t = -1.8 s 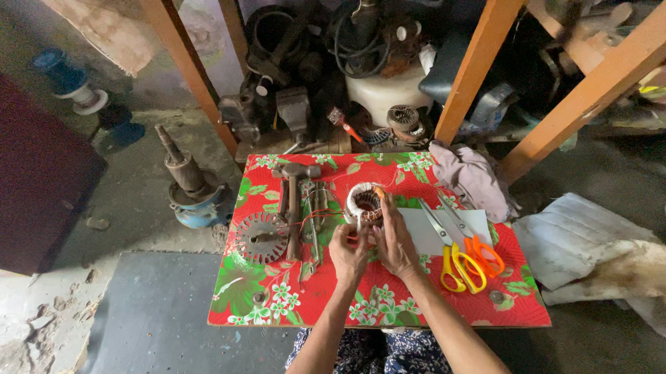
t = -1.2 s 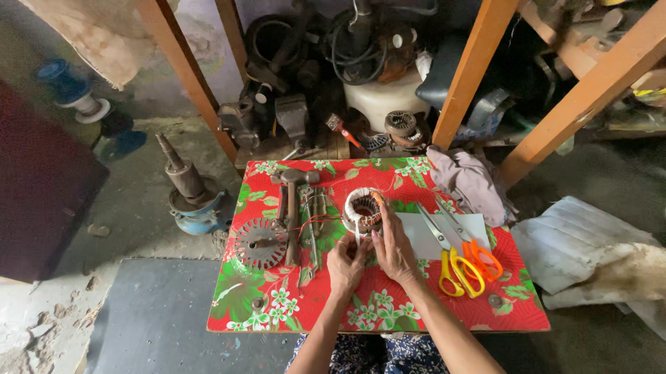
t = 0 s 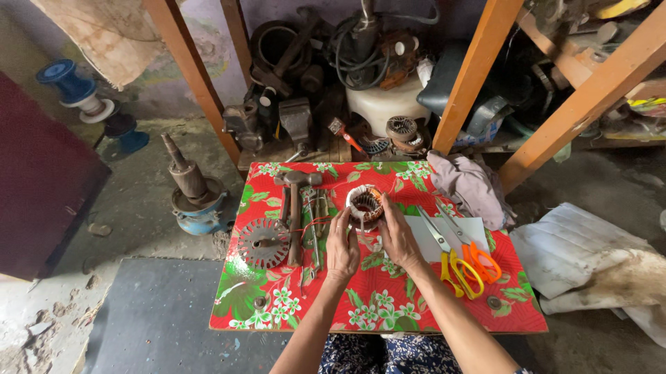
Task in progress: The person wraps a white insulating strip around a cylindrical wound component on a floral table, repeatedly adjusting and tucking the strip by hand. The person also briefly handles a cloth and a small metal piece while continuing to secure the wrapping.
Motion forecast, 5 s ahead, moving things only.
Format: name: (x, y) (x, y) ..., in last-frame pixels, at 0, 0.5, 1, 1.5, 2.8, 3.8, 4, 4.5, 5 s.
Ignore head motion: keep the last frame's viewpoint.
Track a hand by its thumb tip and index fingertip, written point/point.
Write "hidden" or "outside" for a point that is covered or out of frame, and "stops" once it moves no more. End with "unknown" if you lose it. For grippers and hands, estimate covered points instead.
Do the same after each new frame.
white cloth insulating strip: (360, 219) (364, 228) (366, 231) (369, 232) (363, 216) (366, 215) (366, 215) (368, 196) (376, 208)
left hand: (351, 231)/(348, 207) (366, 240)/(366, 236) (370, 248)/(370, 243) (371, 245)/(370, 241) (354, 238)/(361, 208) stops
right hand: (382, 220)/(386, 193) (372, 222)/(367, 209) (370, 221)/(369, 215) (375, 222)/(372, 217) (372, 222)/(371, 218) (371, 223)/(378, 219) (374, 219)/(377, 219) (368, 212)/(375, 213) (379, 188)/(381, 193)

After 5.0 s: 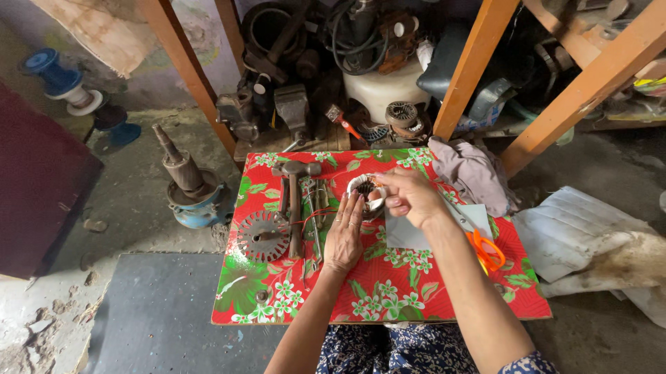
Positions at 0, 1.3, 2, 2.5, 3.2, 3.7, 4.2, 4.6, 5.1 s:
white cloth insulating strip: (378, 197) (371, 193) (371, 182) (369, 174) (363, 182) (373, 160) (367, 169) (366, 171) (362, 181)
left hand: (354, 230)/(360, 196) (355, 228)/(361, 196) (354, 224)/(352, 194) (368, 197)/(370, 179) (356, 172)/(353, 170) (358, 155)/(360, 156) (371, 199)/(371, 183) (372, 186)/(363, 185) (365, 177)/(363, 182)
right hand: (381, 177)/(383, 181) (376, 183)/(375, 181) (365, 152)/(368, 157) (360, 158)/(360, 156) (367, 203)/(374, 192) (366, 199)/(375, 195) (372, 179)/(373, 180) (369, 170)/(366, 166) (369, 198)/(364, 183)

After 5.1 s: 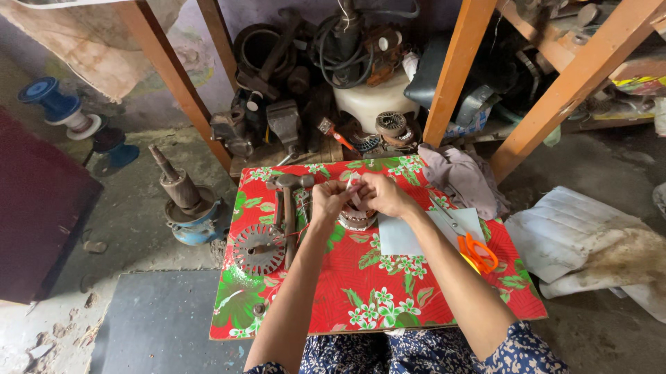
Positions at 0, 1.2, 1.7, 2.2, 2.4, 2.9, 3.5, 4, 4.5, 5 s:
white cloth insulating strip: (353, 190) (353, 194) (352, 200) (349, 200) (349, 200) (360, 206) (358, 204) (348, 194) stops
left hand: (355, 186)/(353, 191) (371, 229)/(355, 195) (376, 222)/(364, 213) (368, 224)/(364, 218) (366, 225)/(362, 218) (355, 224)/(356, 204) (361, 226)/(362, 216) (370, 225)/(363, 219) stops
right hand: (360, 206)/(354, 192) (359, 197)/(360, 196) (354, 192)/(359, 194) (356, 191)/(361, 193) (352, 190)/(360, 191) (354, 193)/(358, 194) (349, 191)/(355, 193) stops

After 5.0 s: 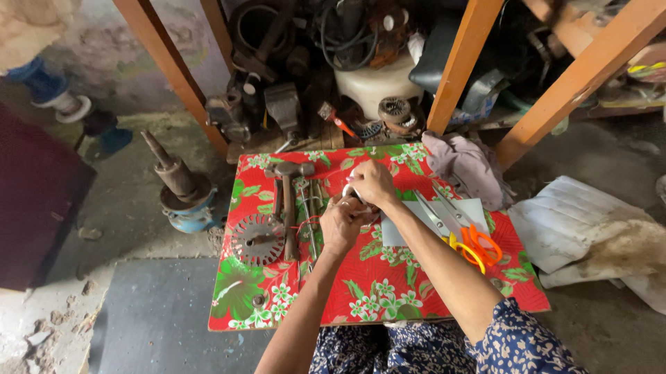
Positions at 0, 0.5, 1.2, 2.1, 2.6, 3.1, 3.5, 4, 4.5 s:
white cloth insulating strip: (350, 187) (361, 195) (356, 186) (355, 179) (360, 181) (380, 212) (370, 218) (363, 202) (367, 202)
left hand: (370, 216)/(362, 209) (354, 219)/(355, 203) (357, 211)/(360, 206) (370, 194)/(363, 196) (363, 194)/(355, 192) (354, 193)/(352, 189) stops
right hand: (348, 179)/(360, 184) (350, 180)/(363, 186) (351, 178)/(366, 183) (355, 183)/(361, 188) (368, 181)/(366, 180) (418, 239)/(399, 236) (397, 197)/(389, 195) (364, 203)/(367, 191) (368, 211)/(376, 211)

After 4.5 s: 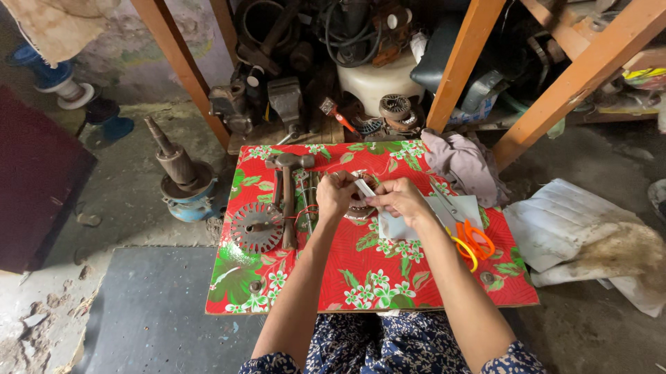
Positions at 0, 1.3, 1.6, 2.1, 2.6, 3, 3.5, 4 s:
right hand: (368, 200)/(377, 200) (406, 196)/(405, 204) (384, 212)/(391, 202) (386, 204)/(395, 199) (386, 203)/(394, 196) (382, 206)/(391, 199) (377, 216)/(380, 209) (377, 211)/(381, 214)

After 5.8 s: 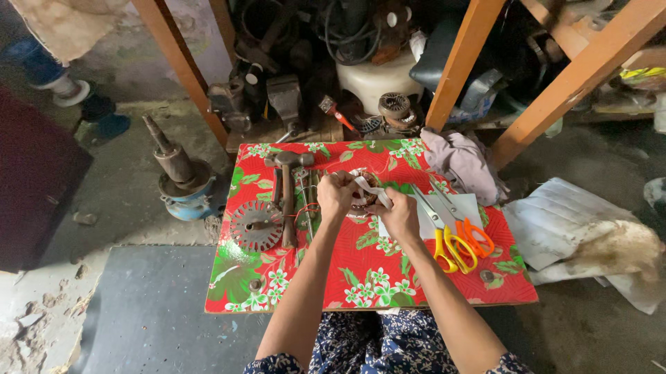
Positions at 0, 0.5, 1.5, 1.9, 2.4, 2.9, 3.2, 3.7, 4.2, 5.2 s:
white cloth insulating strip: (374, 190) (373, 190) (370, 199) (376, 207) (377, 206) stops
left hand: (357, 181)/(354, 181) (357, 182)/(353, 179) (360, 196)/(362, 192) (365, 205)/(365, 200) (370, 207)/(369, 201) (372, 209)/(373, 202) stops
right hand: (370, 207)/(383, 202) (379, 204)/(384, 202) (400, 160)/(400, 158) (365, 190)/(359, 187) (363, 190)/(356, 189) (362, 187)/(361, 187) (361, 189)/(358, 188) (363, 190)/(358, 189) (362, 188)/(359, 187) (359, 180)/(358, 179)

